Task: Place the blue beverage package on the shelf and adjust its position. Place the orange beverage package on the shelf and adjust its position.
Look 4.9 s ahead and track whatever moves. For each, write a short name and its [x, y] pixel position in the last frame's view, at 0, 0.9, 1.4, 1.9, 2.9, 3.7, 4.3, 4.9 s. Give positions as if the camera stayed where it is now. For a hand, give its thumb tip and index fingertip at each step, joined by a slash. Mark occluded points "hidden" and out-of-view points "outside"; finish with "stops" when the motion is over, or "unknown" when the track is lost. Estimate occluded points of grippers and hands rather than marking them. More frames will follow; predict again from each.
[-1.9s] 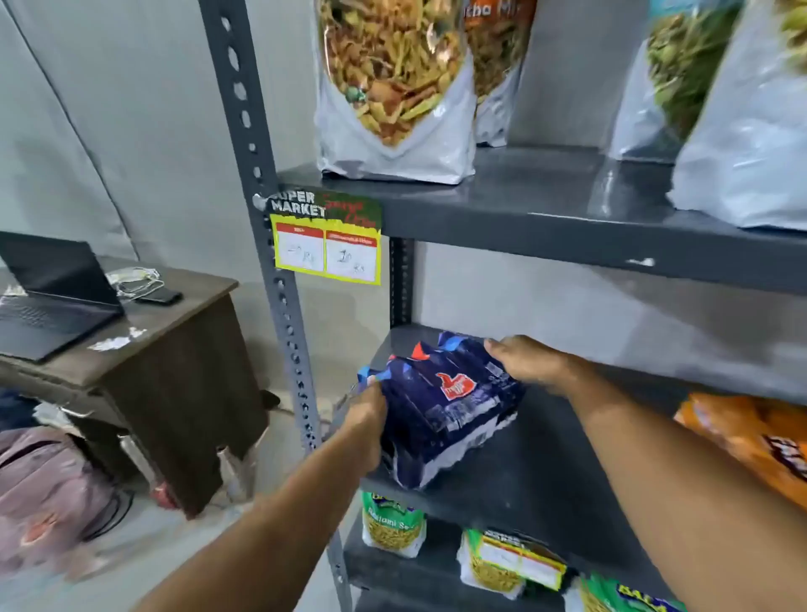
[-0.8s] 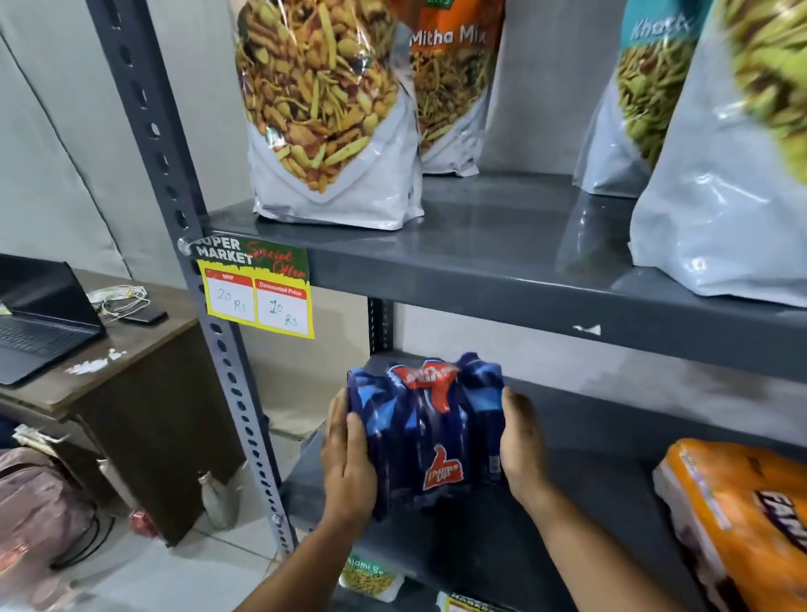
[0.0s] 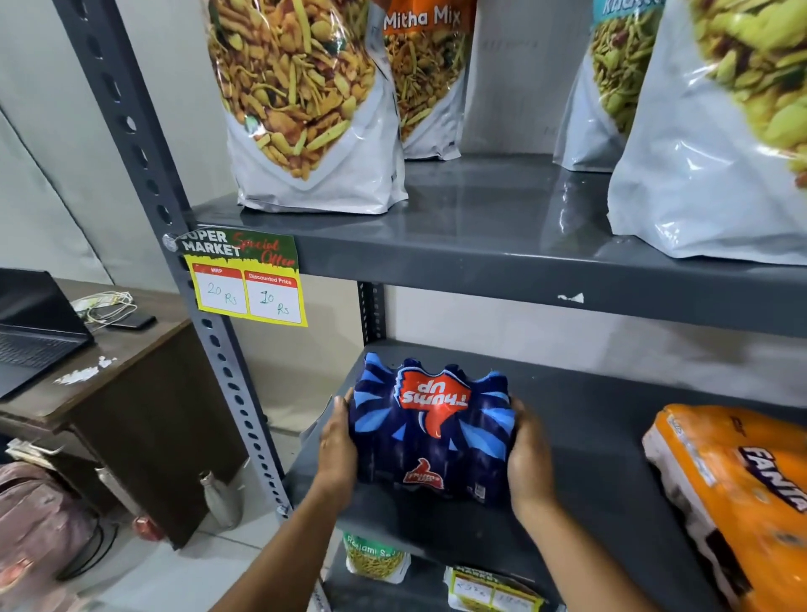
blue Thums Up bottle pack: [431, 427] [435, 430] [424, 443] [433, 442] [433, 444] [406, 442] [335, 421] [335, 421]
orange Fanta bottle pack: [738, 495] [738, 495] [738, 495] [738, 495] [738, 495] [738, 495] outside outside
left hand: [336, 395]/[370, 399] [355, 415]/[358, 423] [376, 362]/[402, 376] [373, 480]/[354, 464] [330, 406]/[366, 411] [322, 405]/[364, 412] outside/[725, 462] [722, 498]/[678, 465]
right hand: [512, 404]/[484, 401] [506, 390]/[482, 395] [447, 469]/[450, 438] [445, 332]/[425, 346] [502, 413]/[472, 410] [508, 407]/[494, 402] outside outside/[790, 437]

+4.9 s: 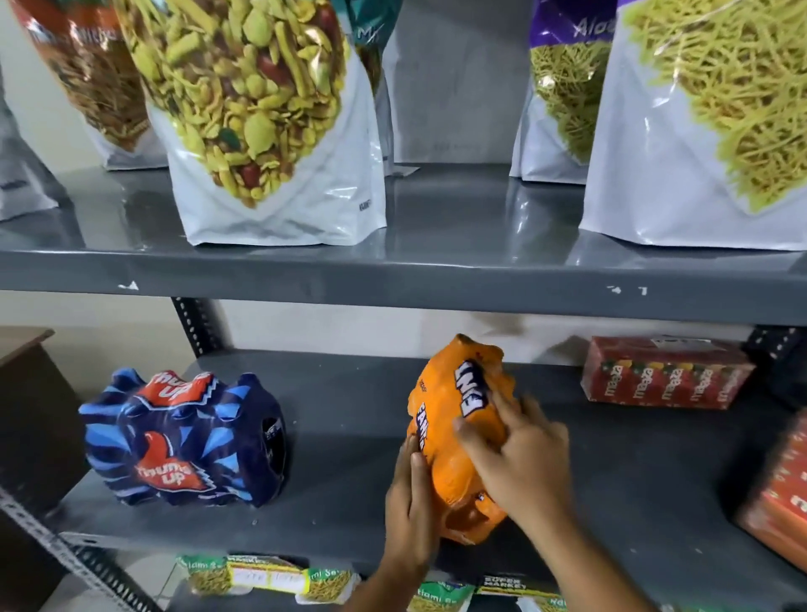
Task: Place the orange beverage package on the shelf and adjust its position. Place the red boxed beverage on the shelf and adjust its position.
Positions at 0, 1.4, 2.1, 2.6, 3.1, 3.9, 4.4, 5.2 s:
orange Fanta bottle pack: [462, 435] [459, 437] [465, 457] [463, 457] [449, 456] stops
red Maaza carton multipack: [778, 498] [778, 498] [778, 498] [778, 498] [778, 498] [753, 487] [705, 447] [714, 454]
left hand: [420, 446]/[418, 426] [365, 400]/[398, 395] [371, 428]/[402, 430] [368, 427]/[395, 430] [693, 494]/[637, 442] outside/[790, 498] outside/[747, 459] [697, 431]/[704, 419]
right hand: [458, 417]/[482, 388] [561, 379]/[539, 372] [544, 423]/[520, 415] [544, 424]/[521, 418] [760, 415]/[766, 393] outside [750, 371]/[750, 376] outside

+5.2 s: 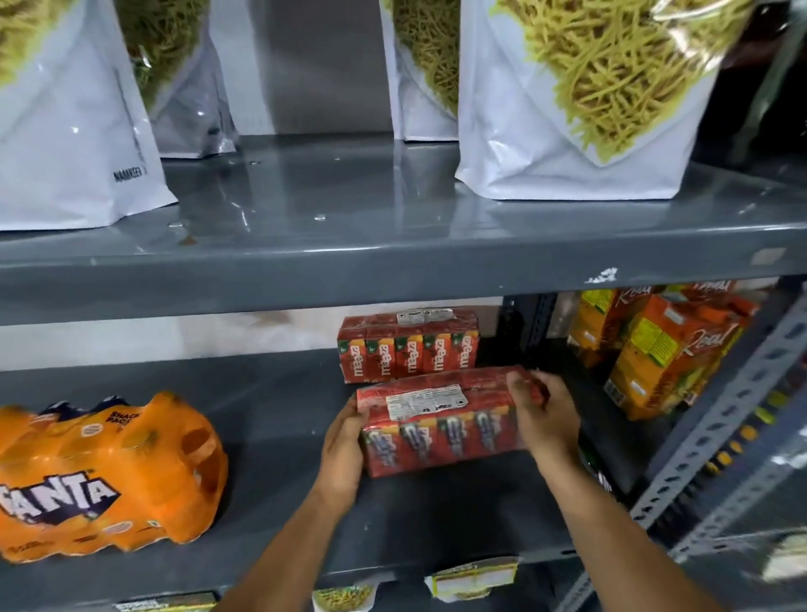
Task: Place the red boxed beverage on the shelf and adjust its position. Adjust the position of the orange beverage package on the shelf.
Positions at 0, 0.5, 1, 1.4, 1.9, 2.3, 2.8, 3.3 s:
orange Fanta bottle pack: [101, 480] [101, 480] [101, 480] [101, 480] [101, 480] [104, 475] [60, 493] outside
red Maaza carton multipack: [444, 420] [433, 444] [429, 453] [436, 453] [436, 453] [436, 453] [436, 453] hidden
left hand: [370, 408]/[387, 393] [357, 430]/[373, 428] [345, 441]/[361, 438] [302, 458]/[307, 434] outside outside/[49, 457] outside outside
right hand: [513, 373]/[524, 375] [515, 405]/[500, 402] [515, 419]/[495, 421] [506, 410]/[513, 389] [199, 434]/[206, 404] [193, 421]/[190, 422] [175, 416]/[185, 417] outside

